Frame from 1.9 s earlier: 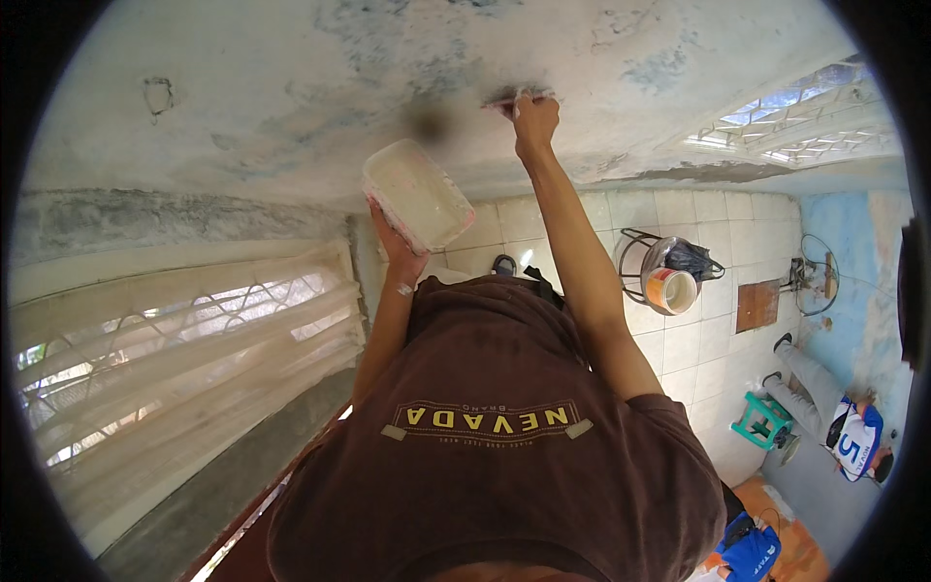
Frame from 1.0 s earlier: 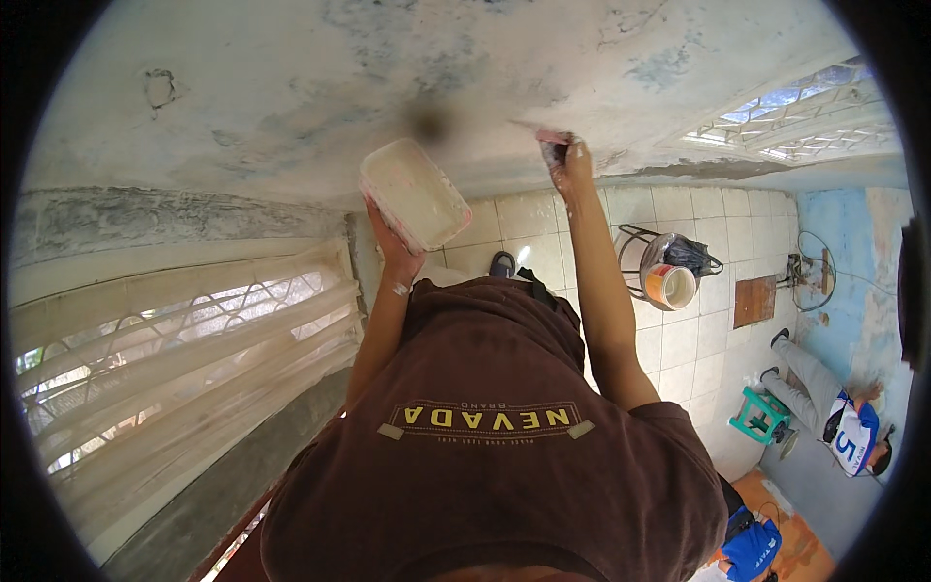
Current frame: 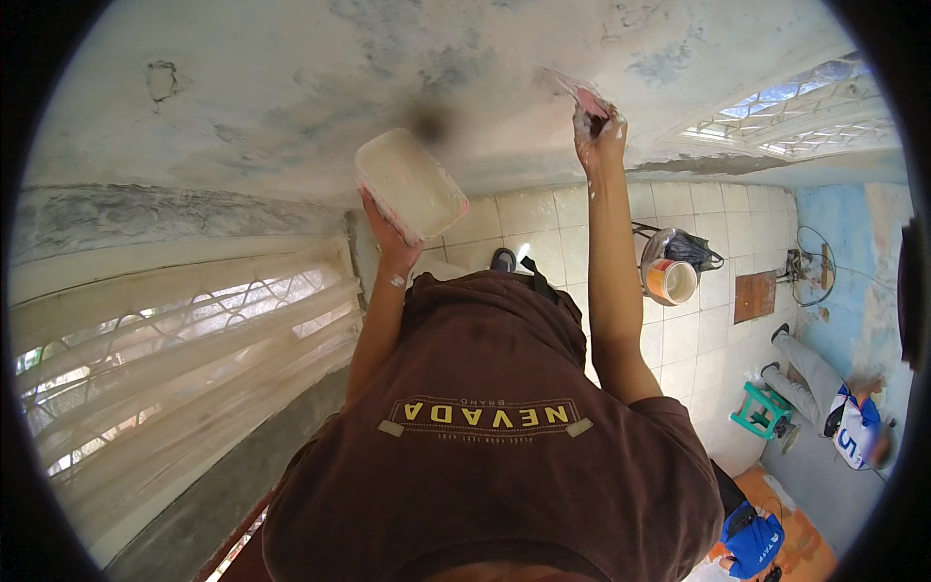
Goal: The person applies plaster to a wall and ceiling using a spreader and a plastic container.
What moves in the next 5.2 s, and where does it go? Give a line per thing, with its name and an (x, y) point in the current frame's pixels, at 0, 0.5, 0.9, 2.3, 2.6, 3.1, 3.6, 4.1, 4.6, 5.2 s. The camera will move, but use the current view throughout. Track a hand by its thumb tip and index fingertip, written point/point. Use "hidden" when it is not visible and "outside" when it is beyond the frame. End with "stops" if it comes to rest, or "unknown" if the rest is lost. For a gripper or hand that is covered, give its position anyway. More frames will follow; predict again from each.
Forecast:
rectangular plastic plaster container: (412, 185) (416, 183) (415, 184) hidden hidden hidden hidden hidden hidden (436, 211)
red plaster spreader: (585, 97) (541, 123) (558, 111) (543, 122) (544, 124) (544, 127) (547, 107) (536, 127) (573, 78) (509, 264)
left hand: (382, 206)/(386, 172) (367, 191)/(393, 169) (366, 193)/(394, 170) unknown
right hand: (603, 107)/(592, 100) (556, 127)/(549, 122) (574, 118)/(570, 113) (556, 129)/(552, 123) (553, 131)/(550, 125) (554, 131)/(554, 128) (561, 118)/(560, 110) (549, 132)/(543, 135) (593, 88)/(578, 79) (525, 277)/(519, 263)

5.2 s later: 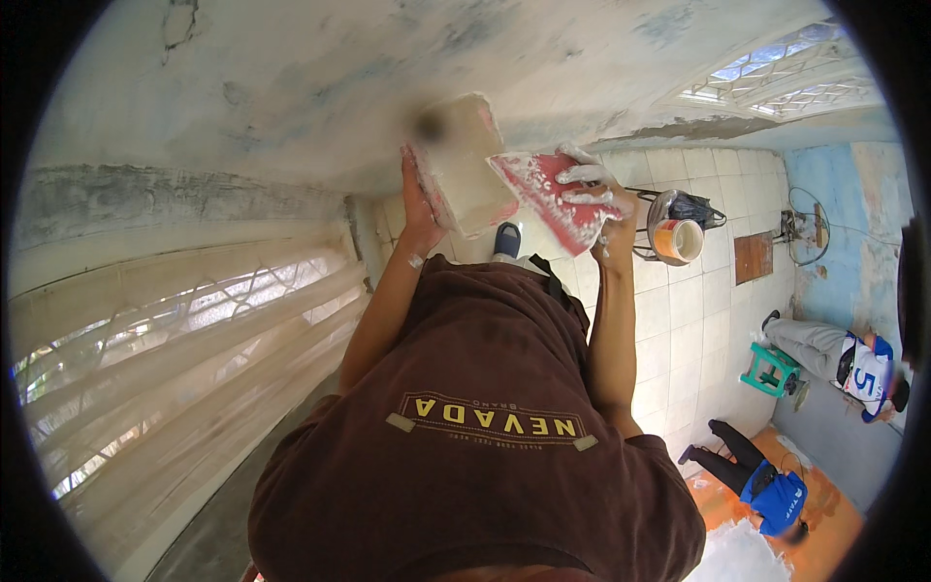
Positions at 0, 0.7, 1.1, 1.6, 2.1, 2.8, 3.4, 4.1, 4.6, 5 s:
rectangular plastic plaster container: (464, 164) (441, 235) (438, 243) (443, 242) (456, 224) (438, 175) (436, 168) (419, 170) (416, 166) (409, 167)
red plaster spreader: (559, 199) (505, 250) (452, 248) (479, 247) (523, 246) (549, 95) (549, 94) (552, 63) (549, 88) (614, 45)
left hand: (405, 150)/(446, 134) (387, 222)/(438, 200) (387, 233)/(446, 214) (392, 232)/(449, 208) (403, 214)/(458, 194) (392, 183)/(418, 161) (393, 182)/(415, 155) (373, 185)/(396, 160) (369, 179)/(393, 157) (361, 183)/(388, 158)
right hand: (575, 212)/(569, 196) (509, 263)/(517, 250) (459, 258)/(457, 244) (474, 255)/(481, 243) (536, 247)/(531, 232) (561, 91)/(550, 88) (565, 78)/(550, 78) (571, 53)/(559, 59) (567, 76)/(551, 82) (642, 45)/(625, 39)

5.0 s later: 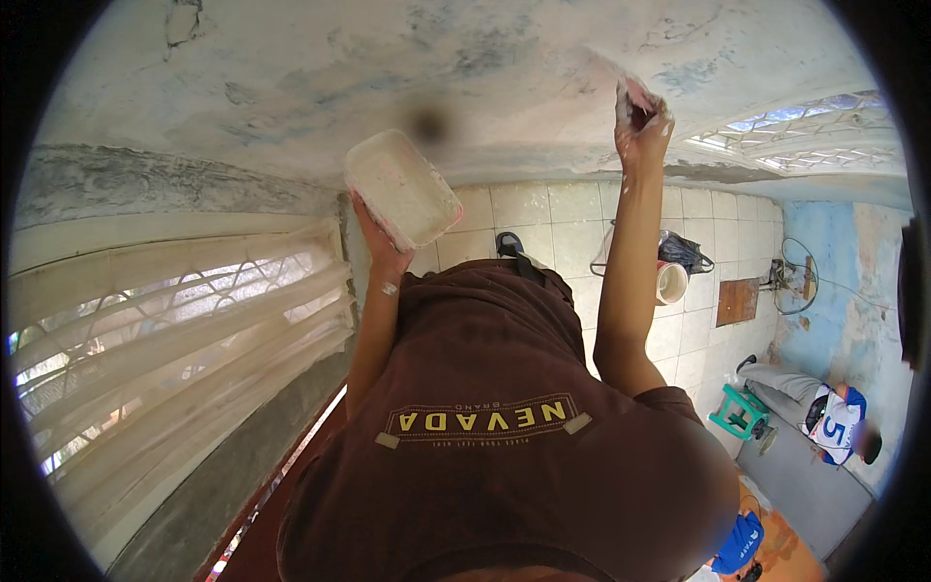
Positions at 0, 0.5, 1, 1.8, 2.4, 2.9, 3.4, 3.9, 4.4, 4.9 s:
red plaster spreader: (630, 90) (586, 88) (545, 126) (564, 83) (551, 102) (547, 136) (636, 64) (563, 69) (543, 120) (582, 99)
left hand: (353, 198)/(384, 175) (351, 190)/(381, 168) (357, 186)/(387, 164) (357, 188)/(388, 166) (363, 182)/(394, 162) (360, 190)/(389, 169) (355, 190)/(385, 169) (356, 186)/(386, 164) (366, 182)/(398, 161) (351, 196)/(380, 172)
right hand: (658, 94)/(642, 86) (602, 87)/(591, 81) (561, 117)/(546, 120) (579, 75)/(571, 76) (572, 91)/(549, 87) (566, 128)/(557, 130) (663, 89)/(648, 74) (590, 61)/(578, 59) (566, 106)/(544, 105) (598, 115)/(593, 110)

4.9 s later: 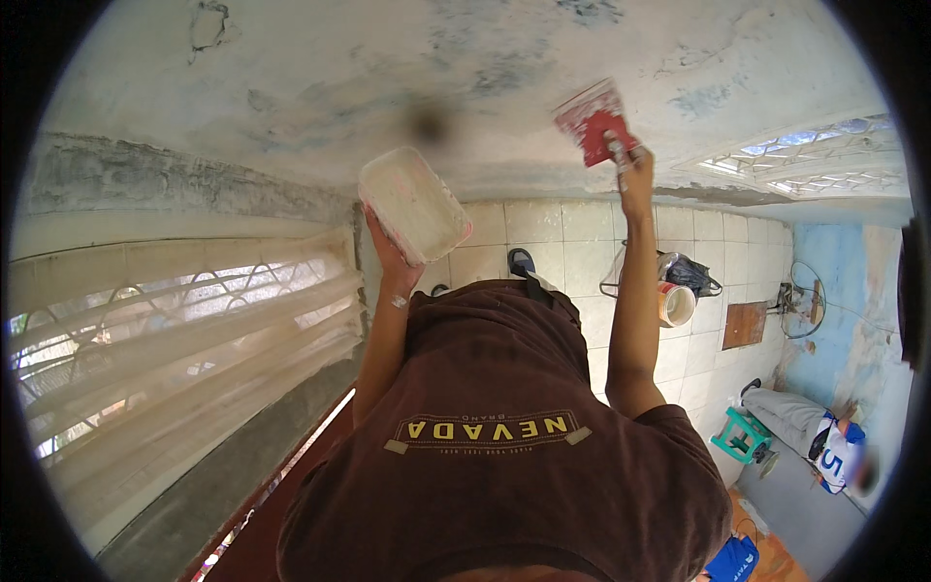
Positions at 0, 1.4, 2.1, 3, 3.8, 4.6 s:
rectangular plastic plaster container: (415, 204) (408, 202) (402, 206) (396, 212) (408, 210) (416, 216)
red plaster spreader: (595, 122) (670, 100) (582, 96) (626, 80) (639, 92) (618, 144)
left hand: (366, 210)/(395, 187) (361, 211)/(391, 188) (354, 214)/(384, 190) (350, 222)/(377, 199) (360, 216)/(386, 193) (371, 225)/(397, 199)
right hand: (610, 139)/(606, 133) (685, 114)/(669, 94) (602, 94)/(590, 90) (655, 102)/(639, 86) (645, 115)/(637, 100) (628, 156)/(622, 143)

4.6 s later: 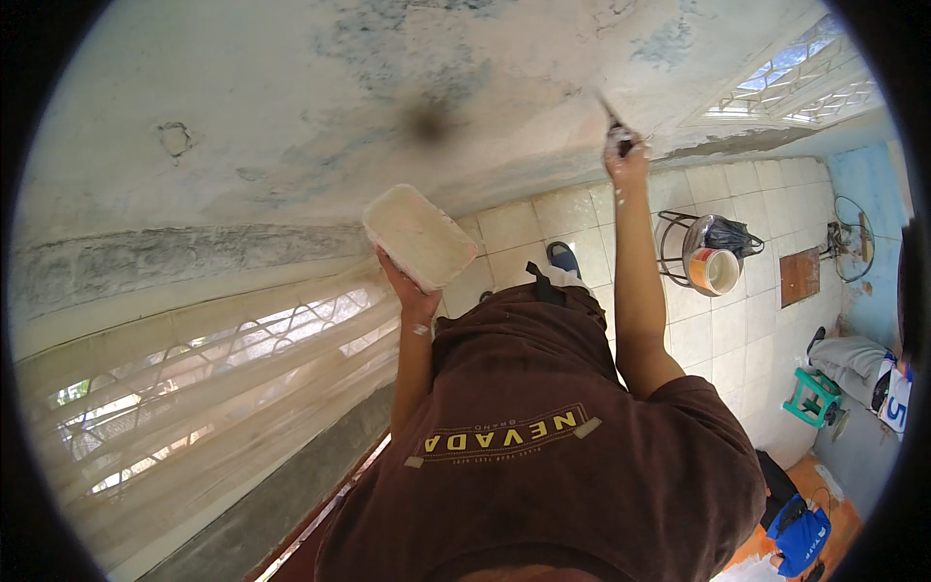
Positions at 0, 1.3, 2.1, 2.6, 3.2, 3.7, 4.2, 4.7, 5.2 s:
rectangular plastic plaster container: (419, 237) (424, 226) (439, 212) (466, 201) (469, 226) (471, 220) (512, 207) (530, 176) (527, 178)
red plaster spreader: (611, 116) (561, 128) (568, 91) (576, 146) (588, 110) (608, 79) (631, 135) (575, 164) (572, 180)
left hand: (377, 254)/(399, 225) (380, 237)/(404, 213) (393, 223)/(421, 198) (420, 212)/(448, 189) (429, 243)/(447, 213) (431, 241)/(448, 211) (463, 213)/(486, 185) (499, 182)/(517, 167) (504, 177)/(516, 172)
right hand: (624, 127)/(615, 114) (582, 122)/(564, 127) (594, 86)/(580, 84) (589, 143)/(583, 141) (599, 115)/(590, 106) (629, 91)/(619, 84) (653, 140)/(641, 131) (597, 182)/(585, 160) (583, 201)/(562, 173)

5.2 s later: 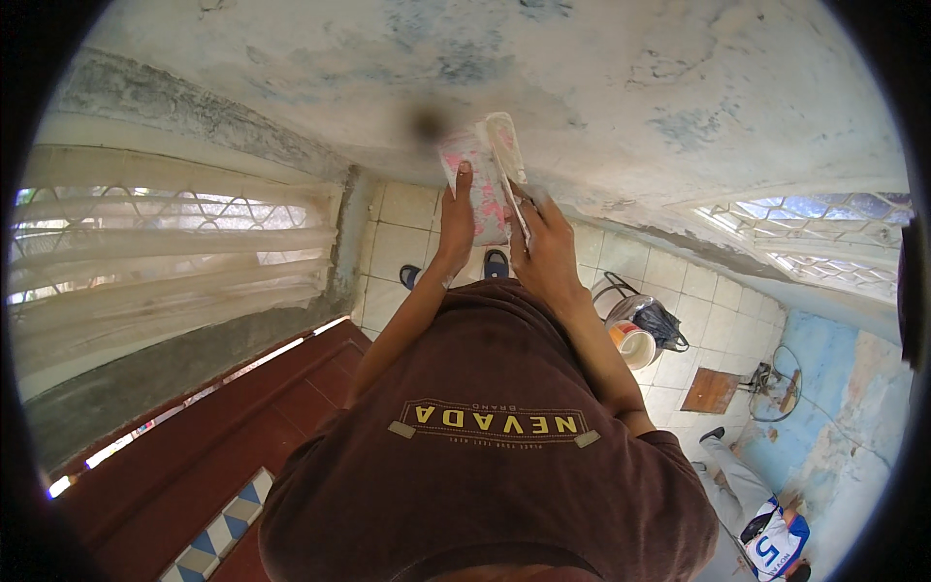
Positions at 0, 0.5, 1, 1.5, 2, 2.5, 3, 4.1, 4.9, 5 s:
rectangular plastic plaster container: (484, 178) (490, 182) (475, 207) (480, 212) (451, 220) (428, 220) (422, 216) (365, 171) (387, 156) (390, 155)
red plaster spreader: (516, 196) (528, 209) (548, 191) (534, 196) (568, 184) (588, 126) (547, 170) (519, 133) (560, 123) (589, 112)
left hand: (462, 167)/(479, 168) (469, 166)/(479, 170) (432, 183)/(470, 171) (441, 186)/(474, 180) (406, 204)/(442, 193) (388, 202)/(426, 186) (377, 210)/(410, 188) (328, 158)/(363, 147) (346, 140)/(385, 134) (348, 140)/(387, 135)
right hand: (517, 219)/(510, 186) (528, 219)/(527, 193) (568, 182)/(563, 177) (554, 183)/(546, 171) (585, 188)/(579, 183) (612, 130)/(601, 119) (553, 166)/(549, 164) (546, 140)/(537, 133) (592, 134)/(576, 126) (617, 119)/(602, 109)

